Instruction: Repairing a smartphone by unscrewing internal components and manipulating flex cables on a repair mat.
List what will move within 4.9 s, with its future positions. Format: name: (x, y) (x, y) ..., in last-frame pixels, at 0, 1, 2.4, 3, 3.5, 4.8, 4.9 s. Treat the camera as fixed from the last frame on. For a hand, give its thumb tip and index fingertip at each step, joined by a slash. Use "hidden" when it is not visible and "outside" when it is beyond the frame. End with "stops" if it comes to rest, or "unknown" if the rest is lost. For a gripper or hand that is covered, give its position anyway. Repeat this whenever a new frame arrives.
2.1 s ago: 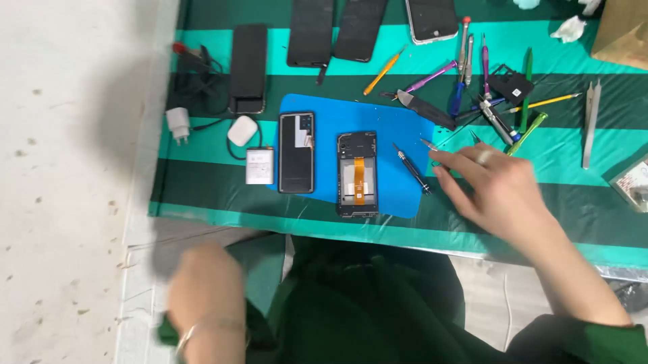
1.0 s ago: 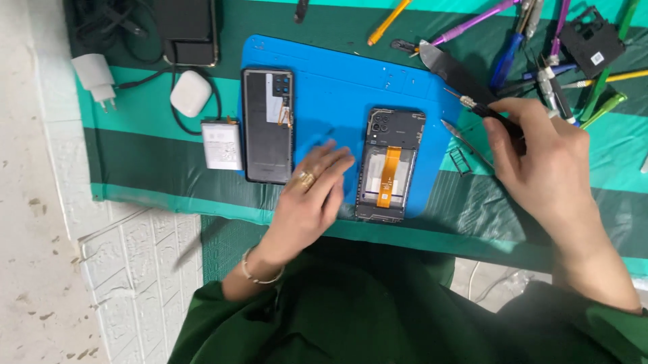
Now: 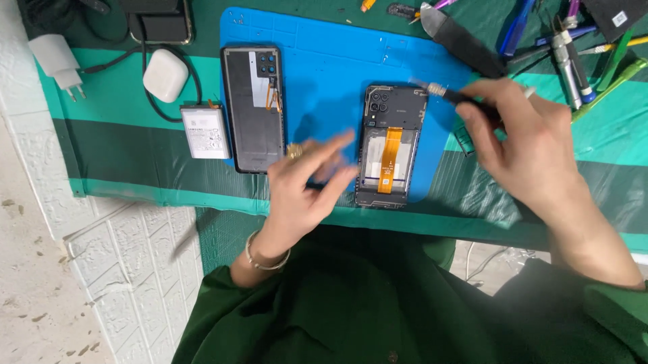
black precision screwdriver: (468, 100) (446, 176) (451, 169) (488, 109) (486, 110) (464, 106) (464, 102)
left hand: (355, 169)/(350, 138) (384, 183)/(379, 162) (376, 175)/(391, 156) (403, 181)/(388, 125) (403, 182)/(387, 123) outside/(96, 37) outside/(81, 24)
right hand: (461, 111)/(470, 90) (443, 183)/(443, 165) (432, 184)/(431, 163) (473, 119)/(477, 96) (472, 122)/(471, 94) (460, 119)/(466, 96) (460, 112)/(469, 91)

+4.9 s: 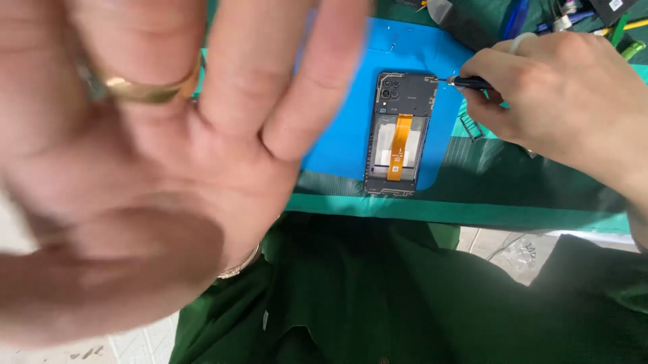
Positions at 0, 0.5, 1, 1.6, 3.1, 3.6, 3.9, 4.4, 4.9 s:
black precision screwdriver: (476, 83) (474, 85) (468, 85) (458, 82) (459, 79) (463, 79) (470, 79) (491, 80) (485, 82)
left hand: (61, 215)/outside (288, 132)/outside (435, 126)/(432, 71) (427, 120)/(431, 75) stops
right hand: (472, 93)/(480, 73) (473, 91)/(479, 76) (453, 87)/(498, 89) (457, 85)/(498, 84) (467, 75)/(496, 67) (451, 88)/(505, 81) (464, 93)/(484, 72) (476, 91)/(485, 72) (469, 94)/(477, 73)

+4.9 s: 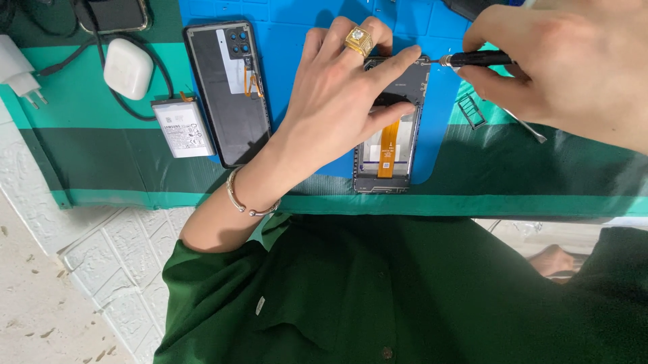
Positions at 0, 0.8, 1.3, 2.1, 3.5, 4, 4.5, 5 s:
black precision screwdriver: (482, 59) (472, 56) (458, 58) (542, 62) (524, 64) (535, 65) stops
opened smartphone with orange flex cable: (389, 126) (389, 126) (389, 126) (390, 129) (384, 139) (420, 151) (431, 61) (461, 91)
black motherboard cover plate: (402, 83) (402, 83) (402, 83) hidden (391, 95) (429, 128) (443, 90) (460, 46)
left hand: (413, 106)/(412, 51) (414, 106)/(410, 52) (415, 106)/(414, 49) (427, 77)/(420, 67) (406, 117)/(404, 66) (442, 162)/(446, 109) (294, 46)/(371, 12) (374, 66)/(393, 38)
right hand: (462, 74)/(472, 46) (457, 70)/(481, 50) (443, 84)/(480, 50) (524, 79)/(526, 50) (522, 75)/(553, 51) (423, 193)/(426, 94) (428, 117)/(439, 52) (478, 138)/(421, 108)

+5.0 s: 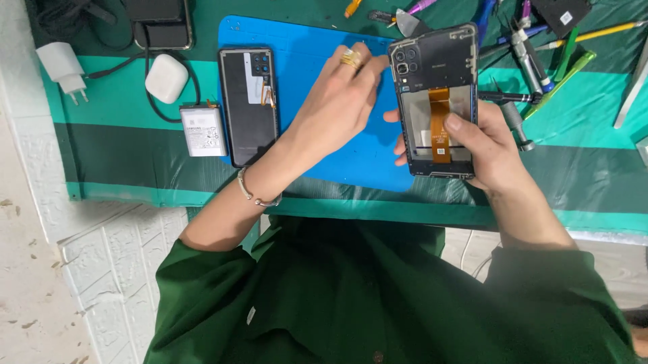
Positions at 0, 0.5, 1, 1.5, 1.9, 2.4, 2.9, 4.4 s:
opened smartphone with orange flex cable: (437, 101) (431, 105) (415, 113) (411, 121) (411, 128) (407, 127) (413, 130) (423, 130)
black motherboard cover plate: (433, 61) (425, 64) (407, 82) (405, 100) (402, 114) (394, 110) (408, 109) (353, 121)
left hand: (373, 81)/(388, 60) (355, 58)/(368, 33) (405, 105)/(393, 61) (406, 110)/(385, 80) (406, 115)/(378, 94) (401, 118)/(372, 83) (402, 123)/(359, 87) (372, 121)/(366, 116)
right hand: (447, 119)/(407, 105) (441, 118)/(407, 100) (413, 128)/(399, 117) (408, 139)/(395, 134) (406, 148)/(394, 134) (407, 146)/(391, 140) (413, 150)/(392, 136) (447, 134)/(436, 122)

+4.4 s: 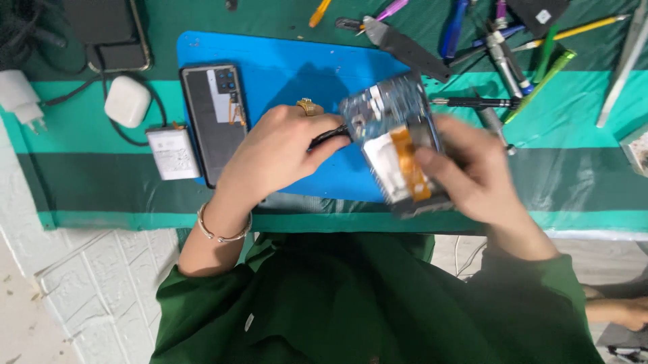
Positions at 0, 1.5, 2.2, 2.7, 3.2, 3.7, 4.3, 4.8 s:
black precision screwdriver: (471, 102) (457, 105) (445, 111) (444, 112) (435, 114) (435, 111) (440, 115) (459, 105)
opened smartphone with orange flex cable: (399, 145) (385, 146) stops
black motherboard cover plate: (328, 135) (300, 126) stops
black phone back cover: (217, 122) (217, 122) (217, 122) (217, 122) (217, 122) (217, 122) (217, 122) (220, 109)
left hand: (344, 140)/(339, 134) (308, 65)/(304, 71) (340, 57)/(344, 51) (339, 48)/(336, 55) (325, 53)/(335, 41) (326, 59)/(323, 61) (337, 49)/(328, 54) (320, 45)/(318, 65)
right hand: (421, 155)/(410, 141) (459, 113)/(459, 94) (446, 119)/(444, 96) (444, 118)/(444, 97) (434, 123)/(431, 100) (434, 121)/(431, 99) (441, 126)/(439, 101) (458, 116)/(461, 95)

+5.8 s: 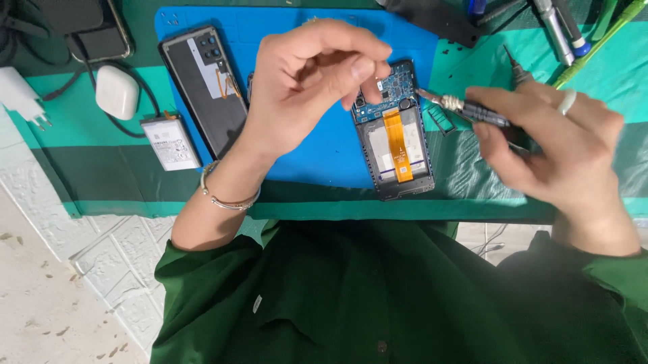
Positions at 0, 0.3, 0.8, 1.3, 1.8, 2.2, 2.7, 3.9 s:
black precision screwdriver: (486, 115) (484, 140) (483, 144) (479, 144) (480, 143) (486, 141) (501, 106) (470, 83)
tiny silver screw: hidden (409, 107) (407, 108) (413, 118) (412, 122) (414, 128) hidden hidden
left hand: (362, 67)/(380, 55) (384, 97)/(392, 81) (393, 109)/(407, 101) (398, 124)/(409, 104) (411, 128)/(414, 105) (404, 140)/(412, 113) (394, 79)/(385, 66) (386, 78)/(383, 63)
right hand: (479, 123)/(475, 96) (475, 147)/(478, 117) (475, 158)/(478, 125) (477, 157)/(480, 121) (476, 159)/(479, 124) (484, 157)/(471, 126) (483, 111)/(494, 93) (455, 100)/(454, 65)

